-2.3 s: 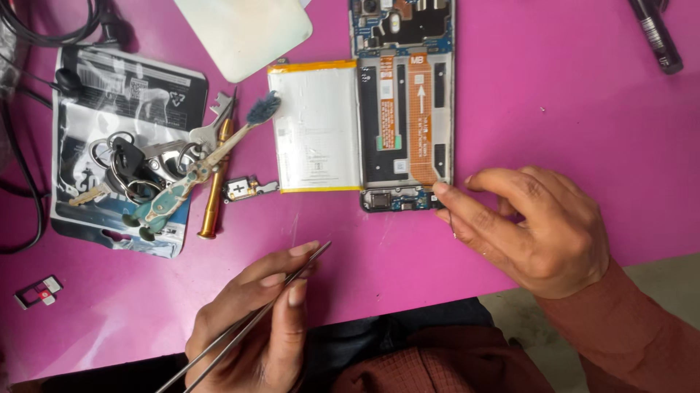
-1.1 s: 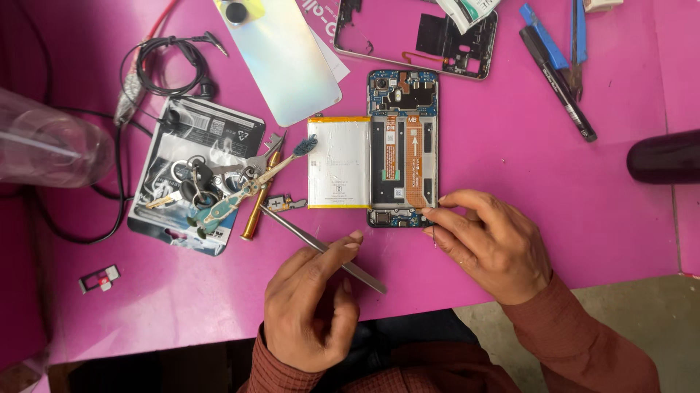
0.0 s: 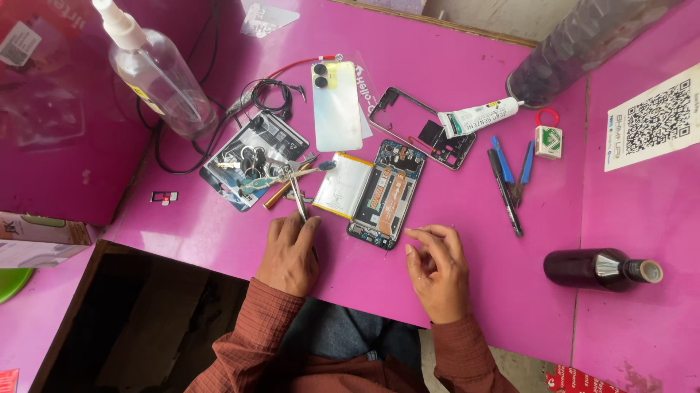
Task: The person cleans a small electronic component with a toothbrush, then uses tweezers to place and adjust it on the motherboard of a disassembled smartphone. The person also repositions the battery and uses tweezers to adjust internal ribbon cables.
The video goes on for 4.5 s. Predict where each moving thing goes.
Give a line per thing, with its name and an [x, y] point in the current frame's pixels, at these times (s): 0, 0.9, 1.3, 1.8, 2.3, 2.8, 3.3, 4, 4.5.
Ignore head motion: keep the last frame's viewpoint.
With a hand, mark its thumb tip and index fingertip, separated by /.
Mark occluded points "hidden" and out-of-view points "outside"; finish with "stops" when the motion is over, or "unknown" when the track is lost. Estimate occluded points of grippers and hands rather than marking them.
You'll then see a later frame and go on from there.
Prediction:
silver phone battery with yellow edges: [343, 184] [343, 184] [343, 184] [349, 189] [370, 195] [396, 199] [395, 206] [394, 213] [384, 212]
left hand: [307, 244]/[316, 216] [297, 239]/[307, 201] [299, 232]/[303, 196] [363, 220]/[325, 174] [372, 209]/[362, 178] [411, 228]/[404, 194] [400, 221]/[403, 195] [392, 240]/[412, 191] [374, 254]/[363, 176]
right hand: [409, 250]/[408, 233] [413, 364]/[416, 365] [416, 364]/[416, 350] [397, 226]/[423, 192] [412, 225]/[418, 203] [417, 234]/[424, 207] [415, 227]/[433, 194] [413, 230]/[426, 204] [405, 228]/[421, 208]

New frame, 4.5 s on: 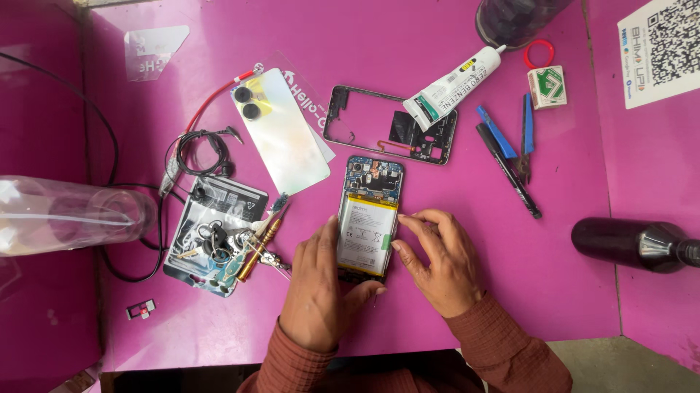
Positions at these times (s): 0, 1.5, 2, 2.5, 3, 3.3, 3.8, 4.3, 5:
metal tweezers: [278, 266] [278, 266] [278, 266] [278, 266] [278, 266] [278, 266] [278, 266] [280, 318] [310, 218]
silver phone battery with yellow edges: [366, 235] [381, 227] [386, 232] [383, 241] [352, 229] [352, 229] [352, 229] [352, 229] [363, 221]
opened smartphone body with motherboard: [367, 221] [373, 219] [374, 219] [372, 221] [353, 218] [353, 218] [353, 218] [353, 218] [367, 211]
left hand: [374, 285]/[326, 215] [375, 234]/[390, 189] [375, 225]/[386, 183] [374, 228]/[387, 188] [322, 314]/[324, 293] [317, 363]/[318, 356] [246, 335]/[246, 291] [278, 330]/[269, 299] [381, 258]/[330, 232]
right hand: [395, 243]/[402, 216] [391, 252]/[402, 230] [389, 253]/[402, 231] [391, 252]/[401, 232] [389, 246]/[402, 221] [397, 387]/[409, 352] outside/[361, 362] [419, 298]/[422, 249] [430, 230]/[396, 213]

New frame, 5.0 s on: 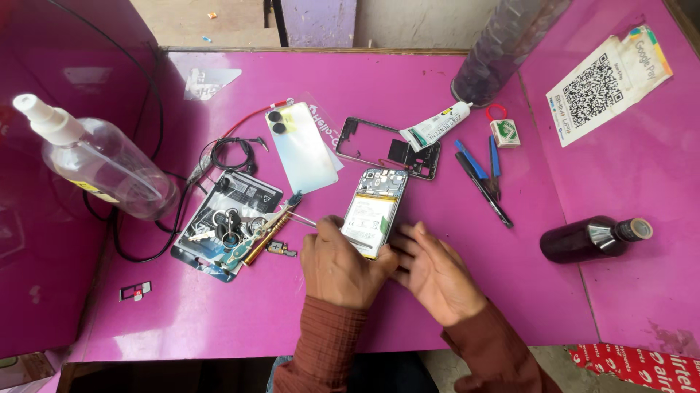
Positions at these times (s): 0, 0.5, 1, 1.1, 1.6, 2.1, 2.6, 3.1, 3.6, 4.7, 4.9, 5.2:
metal tweezers: [319, 226] [305, 146] [337, 221] [339, 233] [375, 245] [379, 254] [344, 224] [351, 247] [340, 243] [347, 252] stops
silver phone battery with yellow edges: [369, 222] [426, 193] [436, 219] [435, 222] [436, 226] [436, 230] [437, 235] [435, 230] [438, 239] [423, 244] stops
opened smartphone body with motherboard: [372, 215] [422, 176] [432, 204] [432, 206] [429, 209] [441, 207] [437, 213] [437, 210] [441, 221] [425, 229] stops
left hand: [384, 250]/[343, 224] [303, 118]/[352, 120] [292, 166]/[342, 163] [319, 185]/[345, 183] [372, 222]/[360, 217] [360, 231]/[358, 219] [345, 205]/[337, 202] [362, 211]/[342, 214] [353, 204]/[346, 204] [366, 226]/[348, 221] stops
right hand: [426, 225]/[395, 220] [434, 162]/[419, 164] [436, 200]/[418, 193] [434, 202]/[423, 186] [429, 210]/[424, 200] [437, 218]/[433, 218] [434, 219]/[428, 191] [432, 215]/[428, 186] [437, 225]/[432, 197] [426, 234]/[416, 213] stops

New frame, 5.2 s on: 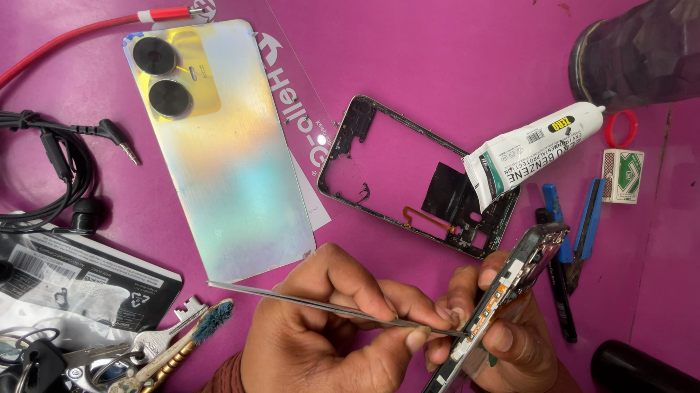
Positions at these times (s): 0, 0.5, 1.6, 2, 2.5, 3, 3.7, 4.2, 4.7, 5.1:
metal tweezers: [337, 310] [339, 317] [330, 335] [329, 340] [329, 344] stops
silver phone battery with yellow edges: [489, 351] [491, 352] [484, 350] [475, 346] stops
left hand: [407, 337]/[375, 311] [409, 343]/[381, 320] [414, 345]/[384, 325] [421, 344]/[388, 331] [422, 344]/[392, 337] [420, 343]/[391, 334] [428, 345]/[394, 337] stops

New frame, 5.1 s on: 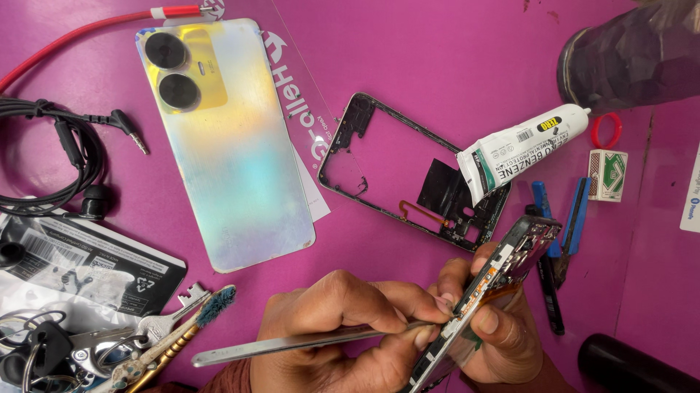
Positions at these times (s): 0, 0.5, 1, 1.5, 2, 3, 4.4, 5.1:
metal tweezers: [323, 340] [316, 347] [316, 346] [311, 343] [317, 346] [321, 344] [333, 387] outside
silver phone battery with yellow edges: [468, 338] [465, 343] [466, 336] [461, 336] [464, 336] [469, 343] [468, 355] outside
opened smartphone body with motherboard: [479, 306] [476, 310] [479, 306] [475, 302] [477, 306] [480, 312] [481, 321] [499, 380]
left hand: [420, 337]/[390, 330] [421, 341]/[389, 333] [411, 344]/[391, 333] [410, 341]/[388, 330] [412, 342]/[390, 332] [417, 352]/[388, 344] [430, 378]/[401, 364] outside
right hand: [486, 317]/[477, 263] [487, 322]/[476, 267] [489, 321]/[481, 264] [484, 316]/[475, 262] [485, 317]/[475, 263] [493, 324]/[480, 268] [491, 321]/[457, 289] [527, 378]/[469, 331]

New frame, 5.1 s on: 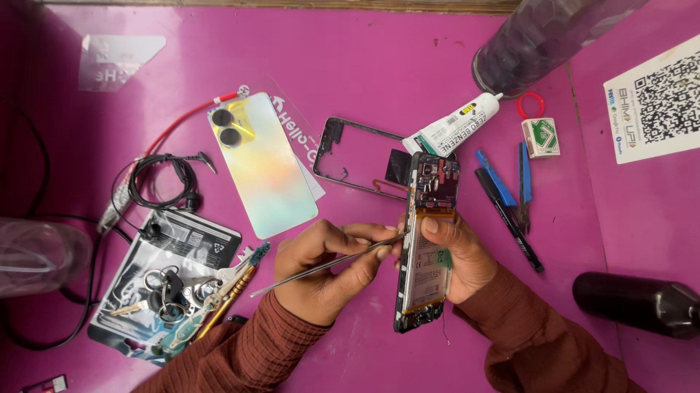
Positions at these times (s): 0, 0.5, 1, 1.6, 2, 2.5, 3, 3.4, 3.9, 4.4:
metal tweezers: [328, 265] [326, 254] [328, 258] [326, 257] [326, 258] [302, 186] [315, 233] [301, 207] [329, 233] [341, 253]
silver phone battery with yellow edges: [430, 264] [427, 260] [422, 256] [421, 254] [421, 255] [429, 250] [428, 246] [424, 249] [416, 255] [425, 255]
opened smartphone body with motherboard: [428, 241] [424, 240] [421, 237] [420, 236] [419, 237] [428, 227] [428, 225] [423, 228] [417, 233] [424, 232]
left hand: [374, 257]/[352, 254] [370, 249]/[349, 245] [373, 245]/[351, 244] [372, 246]/[349, 244] [373, 245]/[348, 245] [344, 211]/[324, 165] [336, 224]/[347, 202] [322, 203]/[352, 197] [354, 232]/[369, 234] [377, 267]/[375, 253]
right hand: [430, 223]/[408, 223] [426, 218]/[403, 220] [421, 216]/[402, 217] [422, 215]/[399, 217] [422, 215]/[399, 218] [434, 208]/[412, 204] [436, 206]/[412, 204] [430, 210]/[409, 205] [424, 216]/[402, 212] [435, 215]/[415, 210]

